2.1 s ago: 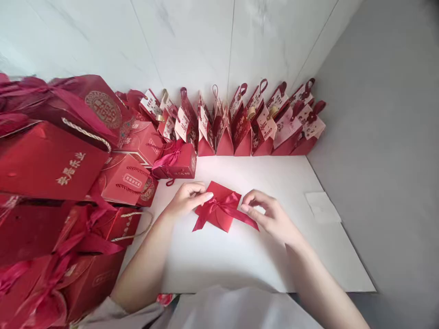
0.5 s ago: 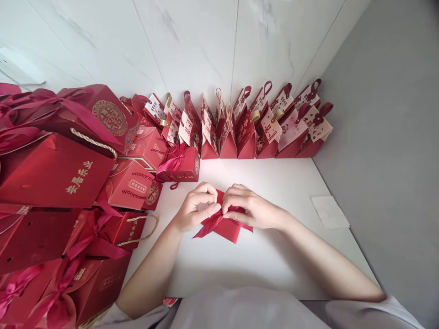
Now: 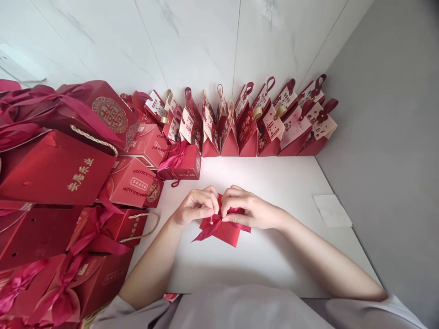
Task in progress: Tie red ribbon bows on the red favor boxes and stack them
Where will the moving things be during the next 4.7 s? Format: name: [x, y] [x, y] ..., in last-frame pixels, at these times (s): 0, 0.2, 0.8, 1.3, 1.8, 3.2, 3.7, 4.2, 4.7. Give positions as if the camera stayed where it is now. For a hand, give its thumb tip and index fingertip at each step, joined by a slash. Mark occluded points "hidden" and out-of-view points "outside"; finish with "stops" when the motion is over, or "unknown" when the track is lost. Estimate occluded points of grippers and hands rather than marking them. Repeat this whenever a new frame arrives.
left hand: [215, 212]/[209, 222] [217, 211]/[212, 221] [218, 206]/[208, 216] [213, 201]/[208, 201] [216, 205]/[213, 205] [219, 206]/[221, 206] [221, 206]/[221, 207] [220, 206]/[221, 206] [218, 199]/[221, 203]
right hand: [225, 221]/[226, 222] [225, 221]/[226, 222] [225, 219]/[225, 220] [239, 215]/[234, 207] [237, 216]/[243, 215] [239, 213]/[256, 218] [246, 211]/[261, 213] [247, 228]/[264, 229] [261, 216]/[272, 222]

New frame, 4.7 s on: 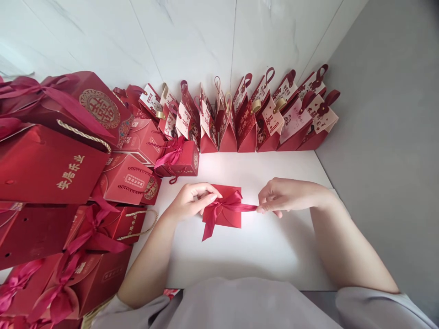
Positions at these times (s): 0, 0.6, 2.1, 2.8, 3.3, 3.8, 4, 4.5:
left hand: [216, 196]/[219, 200] [215, 199]/[217, 199] [224, 215]/[222, 198] [223, 215]/[217, 199] [213, 196]/[215, 193] [210, 197]/[214, 192] [215, 201]/[218, 194] [227, 201]/[227, 200]
right hand: [259, 212]/[271, 217] [216, 230]/[216, 233] [238, 212]/[238, 213] [237, 203]/[239, 210] [237, 194]/[235, 208] [243, 179]/[246, 203] [245, 177]/[242, 203] [235, 201]/[245, 206]

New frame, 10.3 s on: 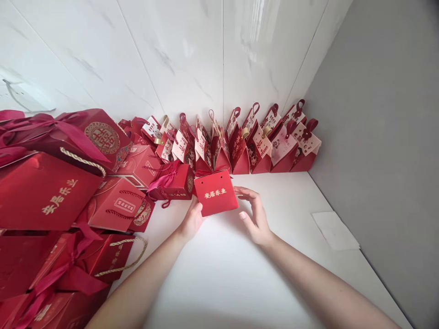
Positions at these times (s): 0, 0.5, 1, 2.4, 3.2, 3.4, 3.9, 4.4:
left hand: [201, 201]/[211, 191] [198, 195]/[228, 205] [203, 196]/[232, 215] [221, 220]/[211, 192] [202, 204]/[204, 216] [198, 206]/[201, 218] [199, 207]/[199, 186] [249, 249]/[231, 195]

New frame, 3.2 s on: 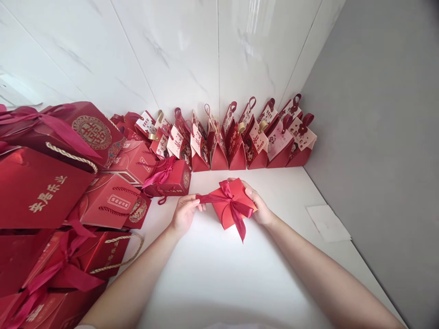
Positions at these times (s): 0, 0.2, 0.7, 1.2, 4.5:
left hand: [198, 201]/[200, 212] [194, 202]/[197, 214] [195, 203]/[194, 182] [244, 243]/[227, 191] unknown
right hand: [245, 188]/[231, 181] [245, 188]/[231, 181] [244, 185]/[230, 196] [243, 187]/[238, 206] [228, 206]/[228, 215]

